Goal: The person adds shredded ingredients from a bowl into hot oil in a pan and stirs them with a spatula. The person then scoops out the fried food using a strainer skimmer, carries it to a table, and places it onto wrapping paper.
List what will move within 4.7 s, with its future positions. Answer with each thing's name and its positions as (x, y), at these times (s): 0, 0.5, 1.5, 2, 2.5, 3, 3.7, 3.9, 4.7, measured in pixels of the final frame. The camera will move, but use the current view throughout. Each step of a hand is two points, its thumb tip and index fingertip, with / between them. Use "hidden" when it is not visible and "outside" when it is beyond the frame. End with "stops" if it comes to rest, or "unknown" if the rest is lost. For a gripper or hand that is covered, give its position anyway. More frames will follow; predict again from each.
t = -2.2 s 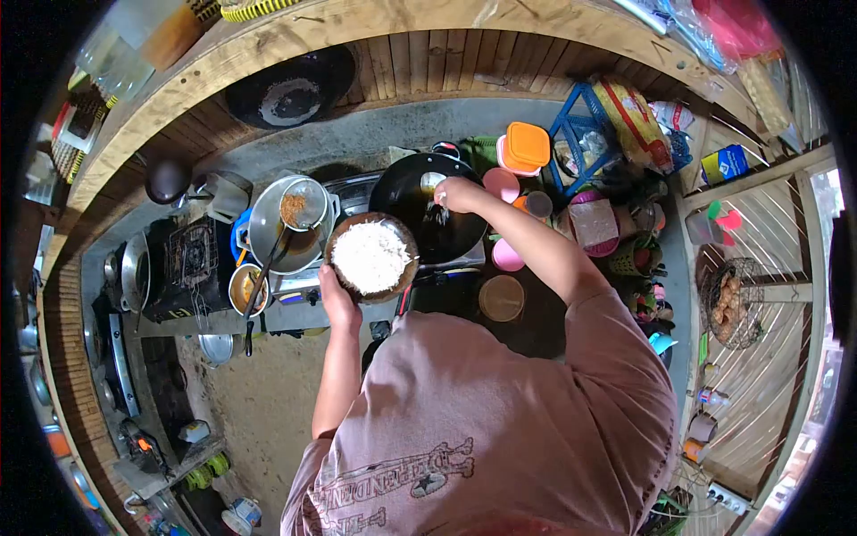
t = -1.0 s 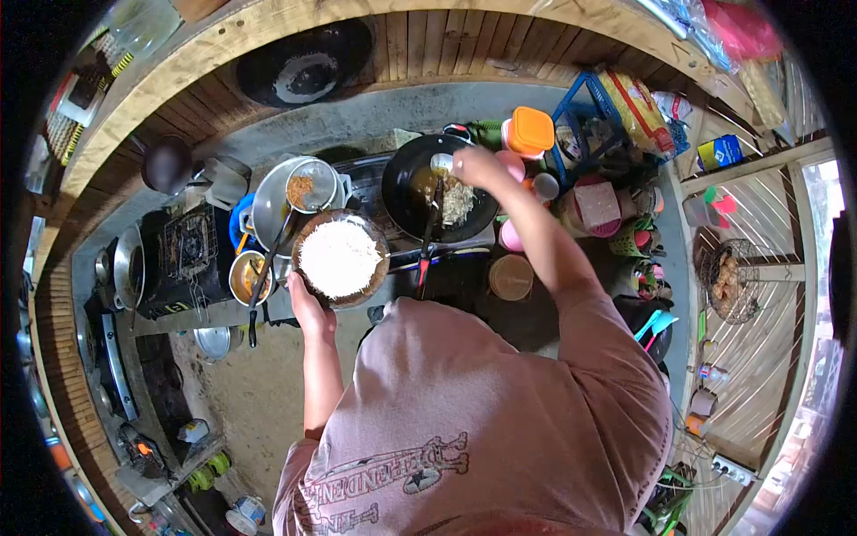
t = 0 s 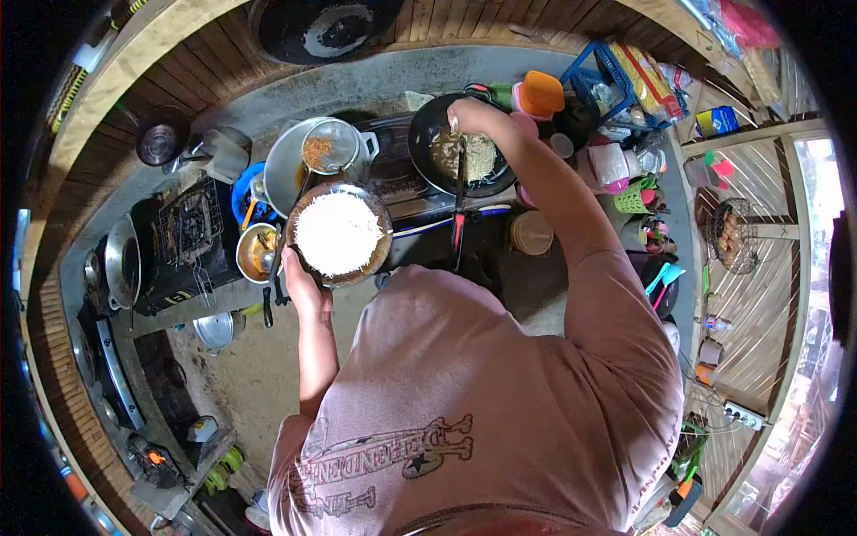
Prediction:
brown bowl of shredded ingredients: (339, 233) (337, 232) (358, 227) (387, 220) (404, 219) (412, 211) (424, 202) (426, 197) (415, 206)
left hand: (288, 246)/(299, 230) (287, 243)/(296, 227) (309, 233)/(318, 218) (335, 226)/(345, 213) (356, 229)/(359, 215) (363, 218)/(367, 203) (376, 198)/(387, 188) (375, 189)/(387, 180) (368, 199)/(382, 190)
right hand: (455, 120)/(454, 120) (462, 110)/(456, 108) (498, 102)/(492, 99) (485, 84)/(483, 82) (484, 97)/(484, 97) (501, 117)/(494, 106) (457, 200)/(453, 195) (458, 186)/(455, 181) (478, 123)/(473, 120)

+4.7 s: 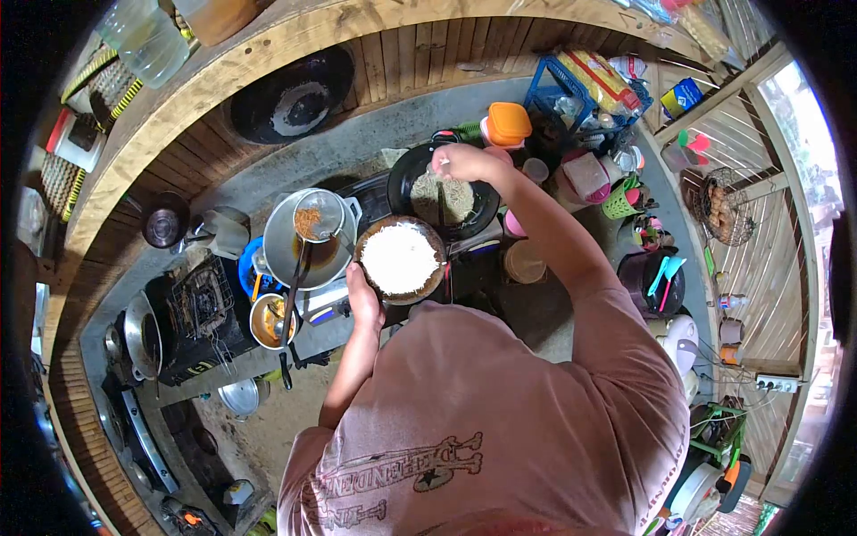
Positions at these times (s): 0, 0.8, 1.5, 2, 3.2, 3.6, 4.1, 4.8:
brown bowl of shredded ingredients: (399, 260) (371, 280) (345, 284) (348, 284) (536, 314) (566, 331) (559, 333) (559, 327)
left hand: (356, 261)/(367, 251) (328, 295)/(335, 281) (301, 298)/(309, 283) (301, 294)/(310, 279) (497, 299)/(507, 292) (546, 308)/(541, 310) (547, 310)/(542, 323) (474, 333)/(473, 332)
right hand: (442, 171)/(437, 169) (440, 149)/(439, 149) (449, 113)/(453, 113) (481, 114)/(479, 105) (570, 308)/(555, 310) (592, 329)/(584, 330) (573, 329)/(570, 327) (574, 329)/(573, 322)

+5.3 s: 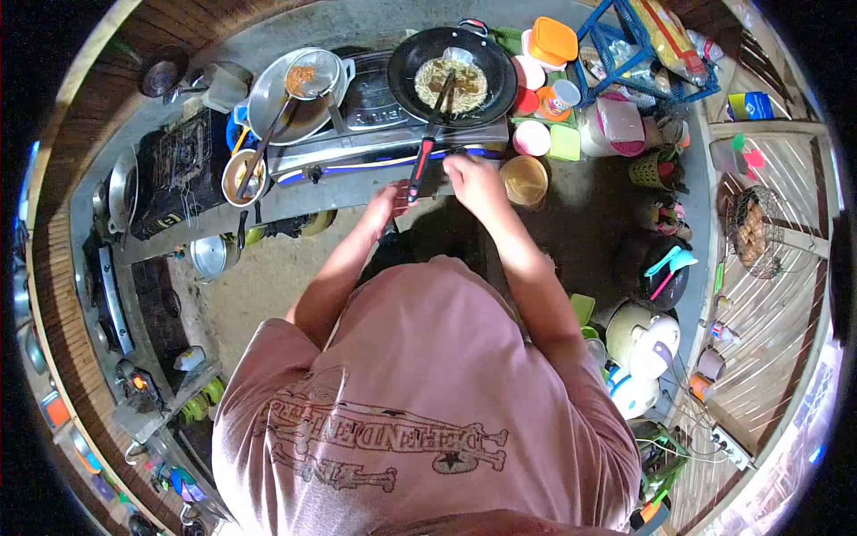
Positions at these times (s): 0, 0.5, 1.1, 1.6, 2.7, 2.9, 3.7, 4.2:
metal spatula with dark handle: (453, 83) (451, 88) (479, 115) (476, 126) (438, 93) (439, 113) (426, 108) (444, 90)
left hand: (398, 181)/(410, 179) (414, 188)/(421, 195) (400, 184)/(403, 194) (397, 171)/(396, 178) (411, 166)/(406, 176) stops
right hand: (450, 164)/(451, 162) (414, 125)/(436, 121) (481, 134)/(489, 135) (519, 130)/(525, 136) (488, 95)/(489, 101) (504, 94)/(506, 103) (482, 96)/(489, 104) (490, 88)/(497, 96)

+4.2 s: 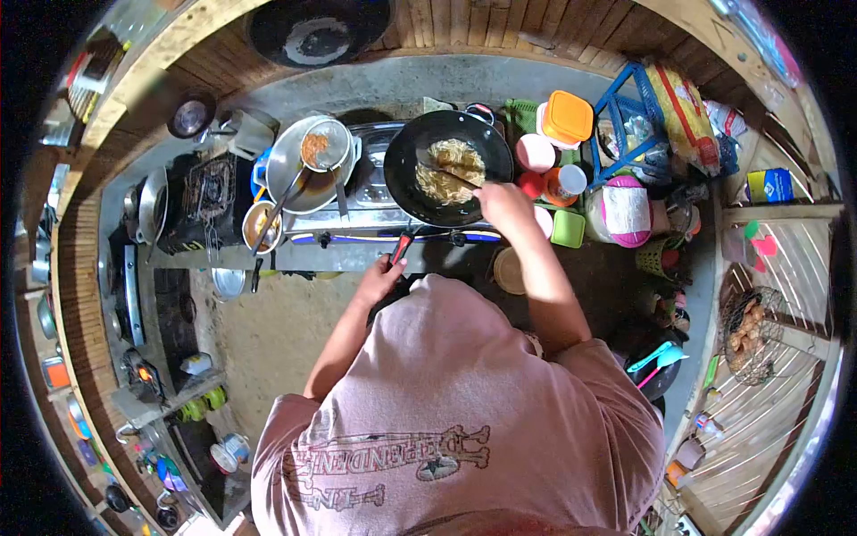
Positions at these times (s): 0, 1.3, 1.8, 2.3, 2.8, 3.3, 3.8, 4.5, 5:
black wok with red handle: (449, 167) (429, 167) (430, 165) (433, 166) (430, 165) (433, 166) (440, 168) (446, 167) (447, 167)
metal spatula with dark handle: (449, 173) (456, 215) (434, 220) (455, 216) (459, 206) (420, 201) (467, 154) (460, 156) (467, 160)
left hand: (403, 257)/(398, 266) (394, 255)/(395, 261) (393, 254)/(393, 262) (391, 254)/(390, 262) (387, 254)/(384, 261) (385, 249)/(386, 253) stops
right hand: (479, 191)/(487, 198) (485, 246)/(487, 231) (453, 255)/(460, 241) (481, 258)/(482, 239) (483, 258)/(482, 233) (447, 256)/(448, 234) (499, 185)/(499, 179) (498, 171)/(487, 164) (497, 172)/(493, 172)

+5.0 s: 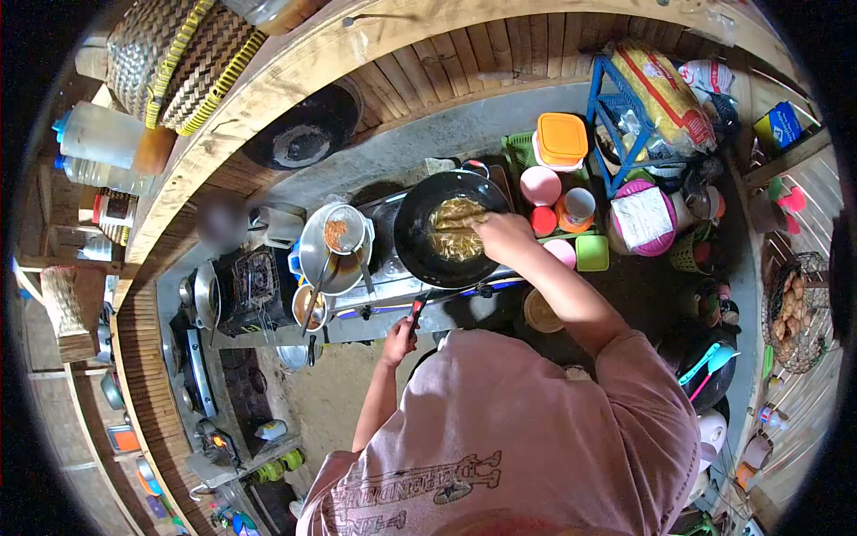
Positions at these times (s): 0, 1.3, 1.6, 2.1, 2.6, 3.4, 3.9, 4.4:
black wok with red handle: (454, 228) (440, 233) (436, 234) (433, 237) stops
metal spatula with dark handle: (458, 224) (464, 255) (471, 274) (475, 226) (442, 257) (464, 220) (431, 262) (455, 254)
right hand: (488, 228)/(487, 227) (504, 296)/(500, 279) (507, 311)/(499, 287) (509, 226)/(517, 229) (487, 275)/(484, 266) (499, 249)/(505, 243) (470, 286)/(465, 274) (491, 280)/(491, 267)

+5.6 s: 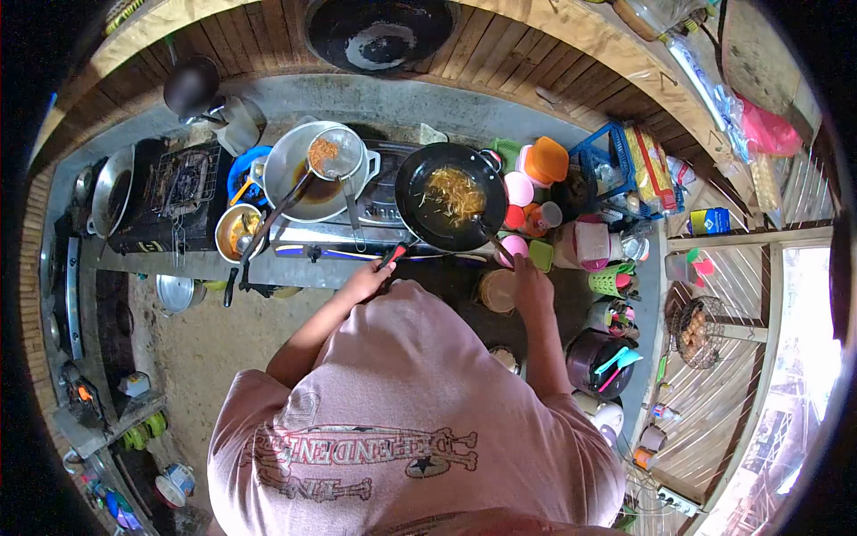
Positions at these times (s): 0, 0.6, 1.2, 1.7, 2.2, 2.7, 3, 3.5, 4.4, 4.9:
metal spatula with dark handle: (490, 236) (489, 205) (492, 252) (514, 209) (472, 225) (488, 221) (499, 237) (510, 211) (492, 226) (485, 206)
right hand: (515, 276)/(517, 257) (511, 234)/(510, 234) (524, 275)/(520, 260) (531, 239)/(532, 224) (502, 250)/(498, 238) (516, 255)/(511, 241) (532, 261)/(525, 250) (528, 240)/(526, 231) (518, 257)/(511, 242) (505, 234)/(500, 227)

